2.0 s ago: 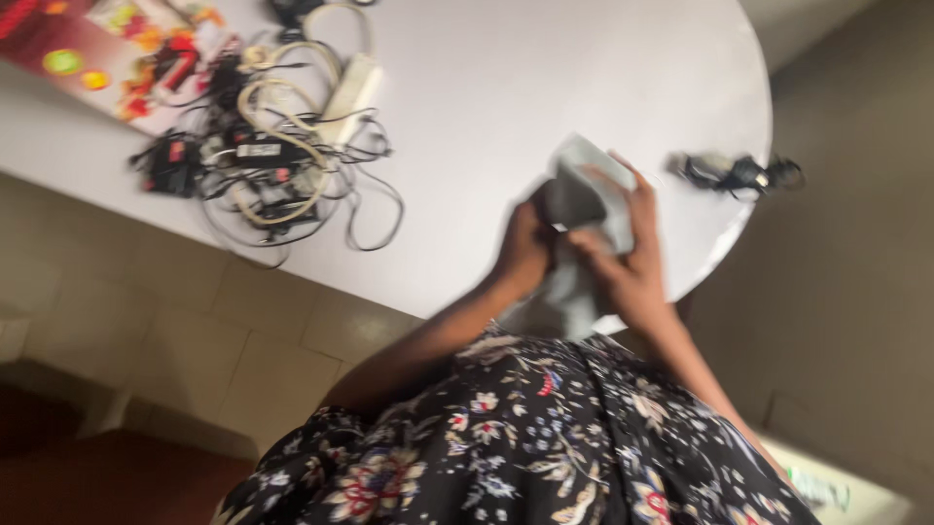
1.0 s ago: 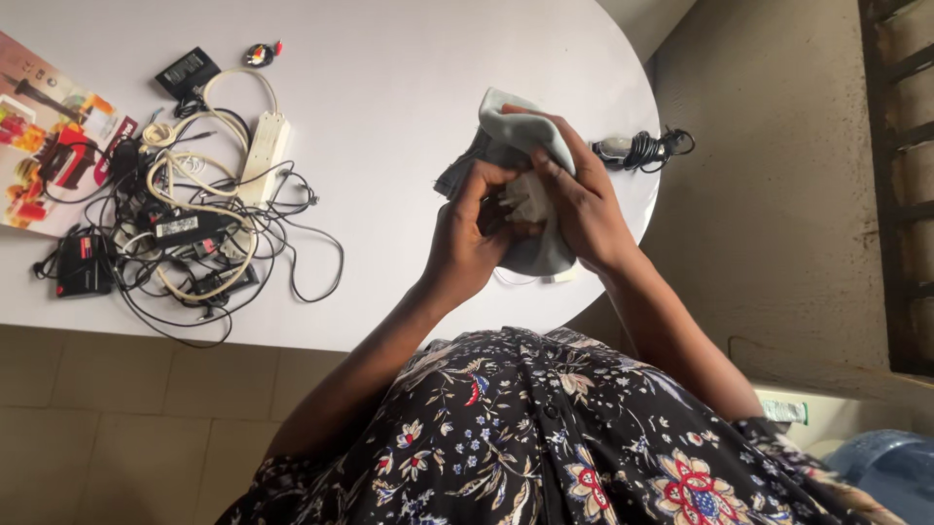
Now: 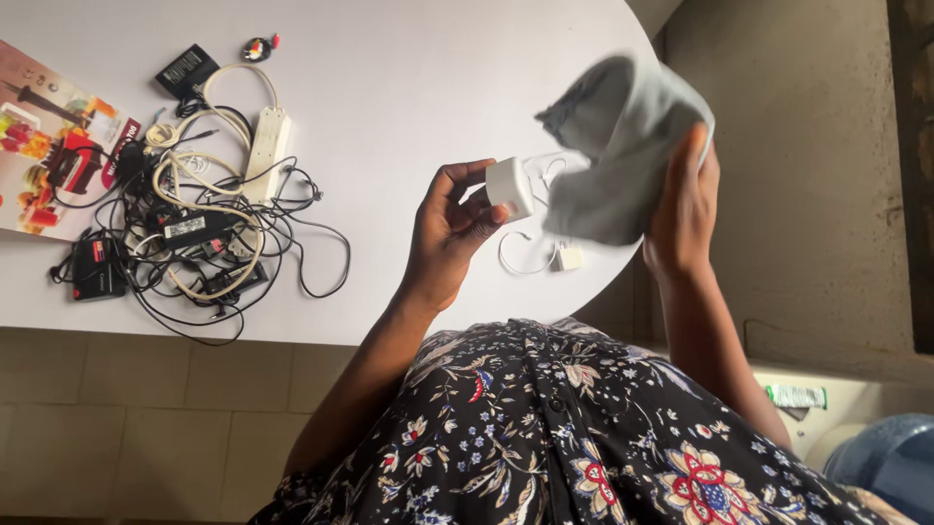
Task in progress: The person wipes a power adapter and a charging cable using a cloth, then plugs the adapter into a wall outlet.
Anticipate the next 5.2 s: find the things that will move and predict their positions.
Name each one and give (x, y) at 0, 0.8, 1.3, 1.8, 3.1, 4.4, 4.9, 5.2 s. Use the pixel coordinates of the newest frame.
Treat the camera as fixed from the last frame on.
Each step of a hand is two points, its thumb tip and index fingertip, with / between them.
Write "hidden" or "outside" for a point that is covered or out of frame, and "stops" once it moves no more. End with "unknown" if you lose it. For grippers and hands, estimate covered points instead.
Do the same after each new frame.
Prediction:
white three-pin power adapter: (508, 190) (518, 183) (525, 203) (557, 220) (530, 180) (567, 246) (544, 238) (510, 235)
grey cloth: (620, 146) (529, 221) (562, 206) (568, 181) (542, 250) (641, 223) (617, 205) (524, 161)
left hand: (504, 216)/(492, 171) (529, 206)/(514, 150) (500, 216)/(513, 171) (554, 241)/(559, 191) (505, 196)/(539, 180) (579, 279)/(598, 209) (561, 270)/(582, 203) (527, 266)/(540, 185)
right hand: (699, 139)/(657, 115) (530, 205)/(536, 139) (601, 132)/(572, 108) (582, 165)/(561, 116) (547, 213)/(548, 182) (663, 176)/(684, 164) (626, 185)/(647, 157) (609, 191)/(633, 171)

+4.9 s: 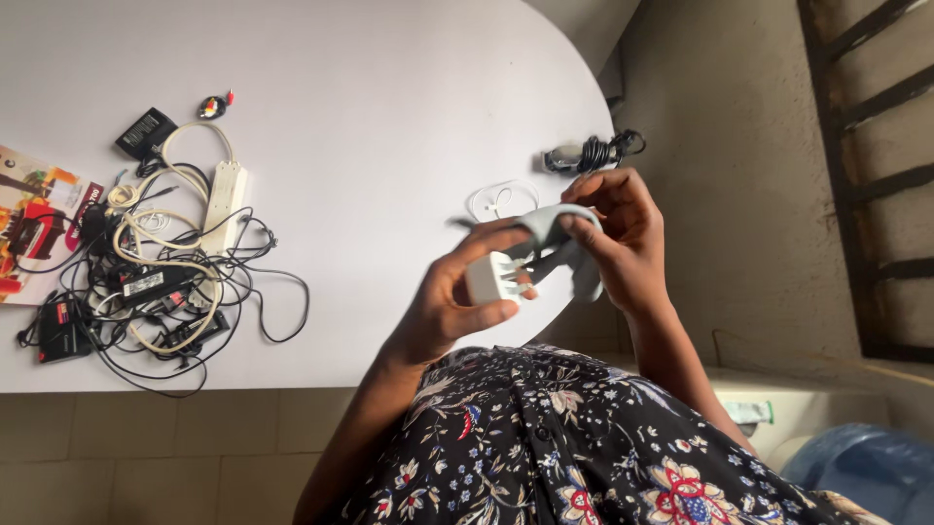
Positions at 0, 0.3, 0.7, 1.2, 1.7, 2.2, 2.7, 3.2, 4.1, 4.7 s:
white three-pin power adapter: (492, 279) (457, 279) (445, 286) (483, 301) (473, 294) (444, 252) (465, 256) (459, 258) (473, 256) (464, 240)
grey cloth: (560, 241) (464, 208) (501, 260) (507, 231) (557, 294) (548, 303) (551, 304) (523, 304) (523, 294) (539, 298)
left hand: (509, 310)/(528, 241) (474, 310)/(484, 228) (473, 312)/(471, 235) (501, 330)/(483, 213) (486, 335)/(512, 244) (416, 258)/(444, 215) (465, 281)/(488, 224) (460, 278)/(481, 225) (484, 286)/(487, 233) (473, 258)/(471, 212)
right hand: (569, 219)/(585, 192) (555, 226)/(575, 205) (527, 227)/(534, 219) (506, 256)/(524, 220) (573, 223)/(561, 202) (544, 238)/(557, 241) (519, 257)/(521, 242) (502, 251)/(520, 240) (519, 261)/(522, 243) (525, 255)/(542, 238)

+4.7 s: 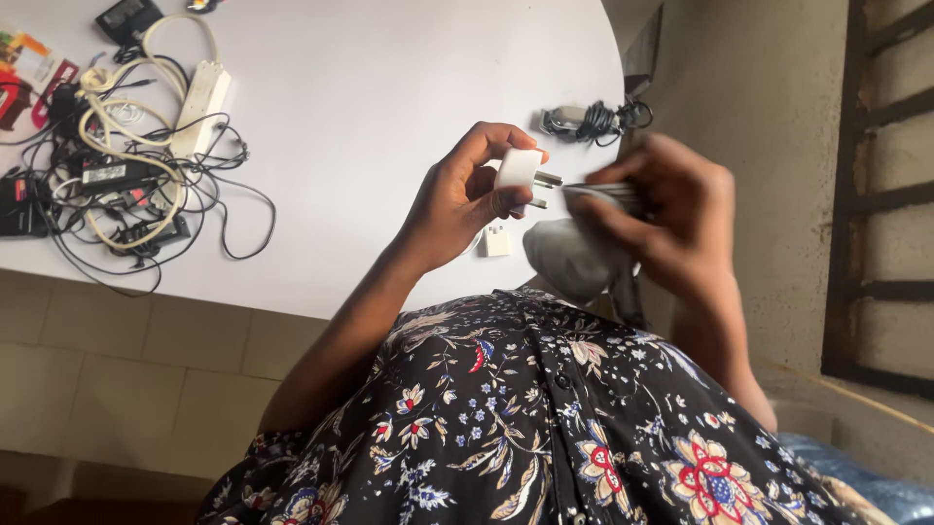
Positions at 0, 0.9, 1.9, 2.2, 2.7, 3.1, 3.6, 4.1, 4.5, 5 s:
white three-pin power adapter: (518, 175) (497, 189) (509, 196) (516, 204) (506, 135) (514, 161) (466, 129) (510, 151) (513, 149) (556, 182)
grey cloth: (587, 248) (582, 212) (542, 250) (548, 254) (558, 229) (549, 244) (544, 257) (535, 248) (551, 243) (573, 229)
left hand: (529, 193)/(527, 148) (511, 198)/(511, 165) (526, 203)/(526, 173) (531, 213)/(532, 188) (466, 122)/(511, 100) (476, 145)/(525, 118) (416, 115)/(476, 96) (482, 160)/(501, 111) (492, 168)/(499, 112) (560, 207)/(544, 150)
right hand: (581, 199)/(602, 185) (527, 200)/(535, 179) (536, 214)/(557, 196) (538, 224)/(559, 209) (612, 167)/(625, 156) (539, 192)/(570, 187) (535, 200)/(562, 183) (538, 186)/(552, 175) (571, 189)/(587, 178) (596, 160)/(613, 159)

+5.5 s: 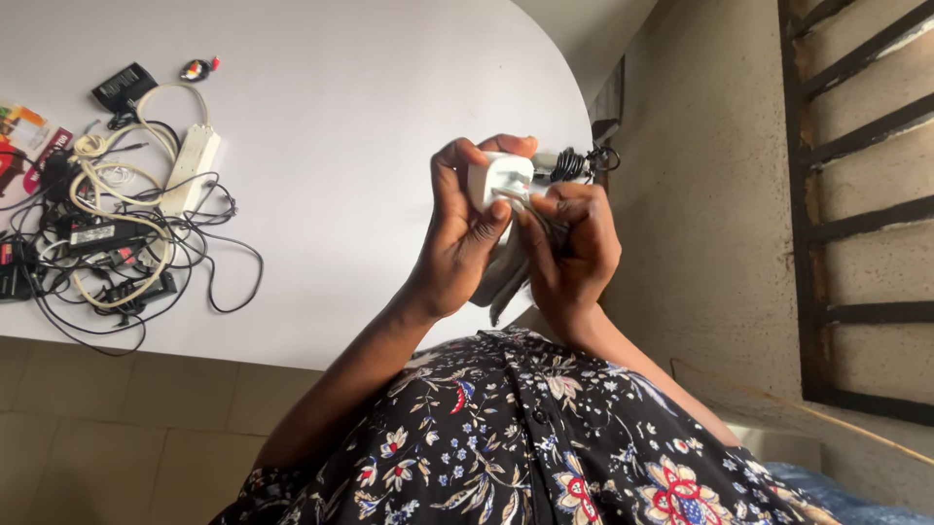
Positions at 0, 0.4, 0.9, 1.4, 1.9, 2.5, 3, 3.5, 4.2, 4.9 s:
white three-pin power adapter: (501, 182) (523, 207) (536, 206) (537, 164) (548, 202) (521, 186) (499, 159) (536, 239) (514, 225) (504, 197)
grey cloth: (514, 262) (533, 270) (536, 271) (510, 282) (557, 267) (523, 276) (515, 286) (545, 284) (555, 281) (544, 284)
left hand: (509, 209)/(492, 163) (525, 222)/(512, 175) (549, 233)/(550, 169) (538, 185)/(538, 119) (555, 231)/(556, 166) (533, 208)/(532, 149) (488, 179)/(490, 130) (507, 189)/(543, 236) (480, 173)/(517, 206) (460, 154)/(511, 186)
right hand: (539, 204)/(556, 202) (563, 192)/(574, 187) (577, 185)/(593, 183) (527, 208)/(541, 205) (600, 154)/(609, 151) (568, 188)/(575, 184) (525, 217)/(532, 210) (554, 184)/(574, 187) (538, 207)/(561, 203) (531, 225)/(541, 215)

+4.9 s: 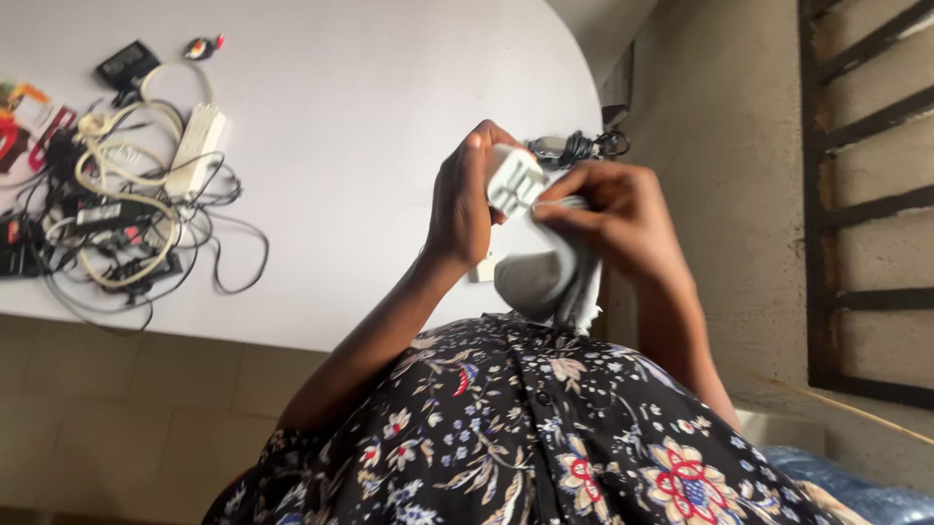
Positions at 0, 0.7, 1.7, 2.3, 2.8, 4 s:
white three-pin power adapter: (514, 181) (517, 198) (516, 209) (503, 207) (547, 200) (449, 278)
grey cloth: (555, 270) (558, 269) (554, 255) (539, 261) (552, 246) (484, 270)
left hand: (468, 136)/(520, 169) (482, 158)/(518, 184) (495, 167)/(520, 185) (481, 164)/(505, 186) (478, 156)/(492, 170) (419, 249)/(456, 254)
right hand: (541, 209)/(551, 199) (546, 209)/(556, 202) (538, 214)/(556, 193) (522, 214)/(536, 195) (534, 159)/(551, 150) (459, 292)/(447, 261)

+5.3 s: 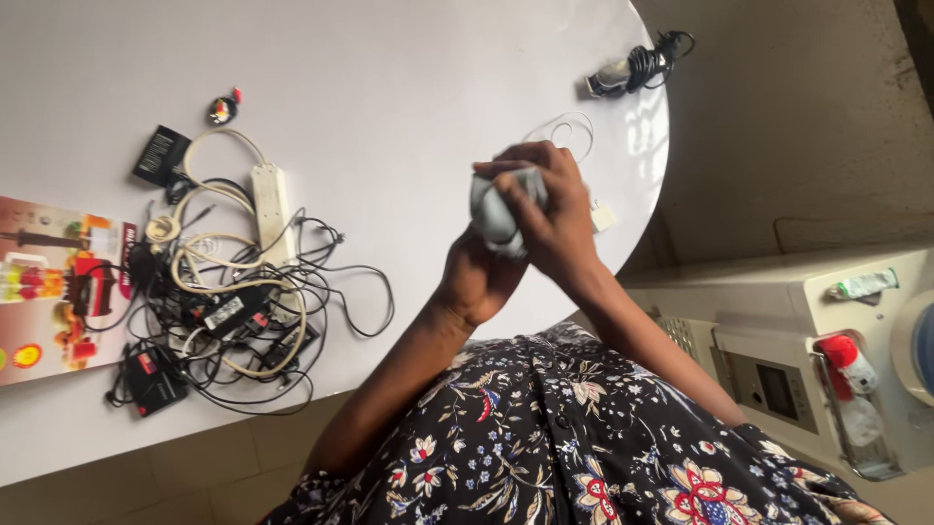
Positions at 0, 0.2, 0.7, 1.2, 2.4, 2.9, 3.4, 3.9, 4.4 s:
white three-pin power adapter: (519, 243) (528, 232) (510, 173) (530, 222) (553, 192) (569, 180) (560, 187) (536, 179) (525, 191)
grey cloth: (505, 207) (528, 192) (538, 185) (587, 178) (589, 184) (591, 191) (590, 170) (564, 198) (553, 193)
left hand: (496, 209)/(521, 193) (509, 226)/(526, 190) (528, 199)/(515, 151) (512, 226)/(534, 197) (556, 206)/(549, 175) (577, 216)/(557, 150) (573, 216)/(556, 150) (543, 198)/(520, 179) (526, 204)/(519, 185)
right hand: (496, 184)/(486, 170) (541, 140)/(531, 163) (502, 204)/(517, 136) (638, 115)/(599, 104) (578, 151)/(570, 104) (619, 141)/(585, 115) (585, 154)/(573, 115) (595, 133)/(538, 120) (569, 141)/(530, 129)

